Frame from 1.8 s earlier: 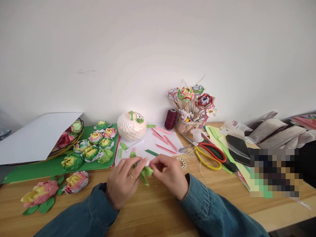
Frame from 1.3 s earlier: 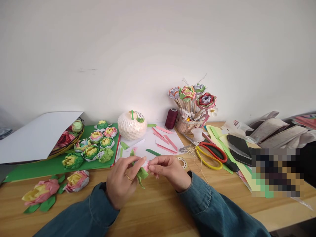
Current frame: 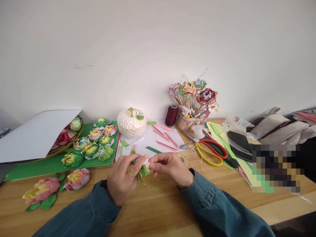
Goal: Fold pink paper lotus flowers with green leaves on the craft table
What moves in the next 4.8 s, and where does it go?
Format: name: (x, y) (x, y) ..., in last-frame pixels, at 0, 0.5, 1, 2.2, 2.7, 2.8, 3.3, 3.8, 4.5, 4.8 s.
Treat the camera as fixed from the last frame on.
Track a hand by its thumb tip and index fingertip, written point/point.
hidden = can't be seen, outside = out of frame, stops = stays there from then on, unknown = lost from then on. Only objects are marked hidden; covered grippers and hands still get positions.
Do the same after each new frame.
pink paper lotus with light green leaves: (144, 167) (144, 165) (146, 169) (144, 161) (143, 160) (143, 159) (143, 159) (144, 160) (143, 162) (145, 163)
left hand: (134, 163)/(148, 156) (143, 166)/(146, 153) (146, 167)/(145, 152) (144, 168)/(142, 149) (147, 168)/(141, 147) (146, 168)/(141, 147) (143, 166)/(142, 149) (142, 166)/(143, 150) (143, 166)/(143, 151) (143, 166)/(145, 152)
right hand: (149, 167)/(149, 168) (152, 158)/(151, 165) (152, 163)/(146, 160) (154, 159)/(156, 166) (153, 163)/(149, 159) (153, 163)/(149, 158) (149, 163)/(148, 164) (154, 161)/(149, 164) (148, 166)/(149, 166) (148, 166)/(150, 168)

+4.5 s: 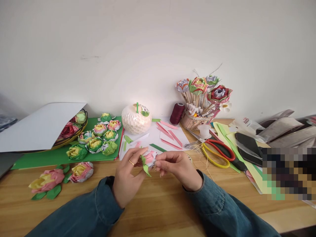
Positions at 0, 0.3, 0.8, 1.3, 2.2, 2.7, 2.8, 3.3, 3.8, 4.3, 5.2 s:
left hand: (148, 163)/(149, 148) (148, 164)/(152, 150) (148, 164)/(152, 151) (148, 163)/(152, 150) (149, 162)/(149, 149) (150, 163)/(148, 149) (149, 163)/(148, 150) (153, 162)/(147, 148) (146, 157)/(147, 149) (149, 158)/(146, 147) (149, 164)/(142, 142)
right hand: (155, 165)/(155, 164) (154, 164)/(155, 167) (153, 167)/(156, 167) (151, 170)/(158, 166) (152, 161)/(154, 158) (153, 159)/(155, 159) (155, 158)/(155, 160) (166, 156)/(162, 161) (162, 162)/(158, 164) (154, 163)/(157, 166) (155, 164)/(156, 165)

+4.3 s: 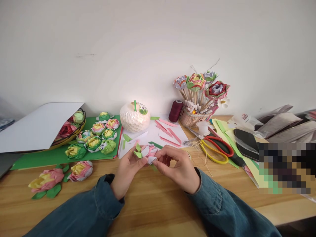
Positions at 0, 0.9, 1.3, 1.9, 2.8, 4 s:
left hand: (147, 155)/(144, 145) (148, 161)/(140, 140) stops

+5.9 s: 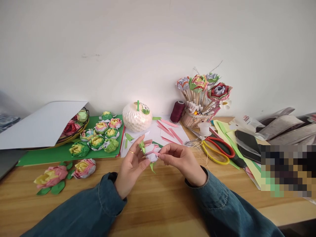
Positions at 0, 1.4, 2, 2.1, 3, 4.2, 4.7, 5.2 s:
left hand: (149, 158)/(144, 137) (151, 157)/(144, 139) (150, 159)/(144, 139) (150, 159)/(145, 139) (151, 158)/(145, 139) (147, 158)/(145, 142) (150, 156)/(146, 140) (151, 158)/(148, 142)

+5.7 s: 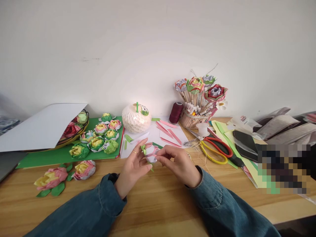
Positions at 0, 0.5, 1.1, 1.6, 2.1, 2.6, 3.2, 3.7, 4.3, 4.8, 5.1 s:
left hand: (152, 162)/(147, 140) (154, 161)/(147, 141) (152, 158)/(144, 141) (150, 155)/(142, 140) (147, 154)/(144, 139) (150, 163)/(145, 137) (148, 160)/(150, 143) (149, 160)/(154, 147) stops
right hand: (156, 157)/(156, 160) (155, 157)/(155, 162) (156, 155)/(154, 153) (158, 161)/(151, 157) (152, 158)/(154, 158) (156, 153)/(154, 157) (152, 160)/(153, 164) (153, 159)/(152, 162) stops

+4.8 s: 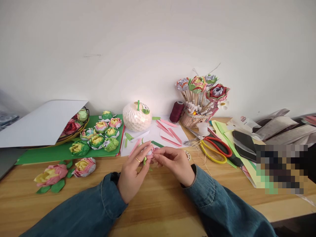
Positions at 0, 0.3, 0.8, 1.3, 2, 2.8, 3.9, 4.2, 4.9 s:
right hand: (154, 156)/(151, 157) (154, 159)/(153, 158) (152, 156)/(152, 159) (151, 158)/(153, 159) (152, 156)/(152, 159) (156, 153)/(154, 153) (156, 157)/(155, 156) (157, 152)/(159, 156) (156, 154)/(159, 158)

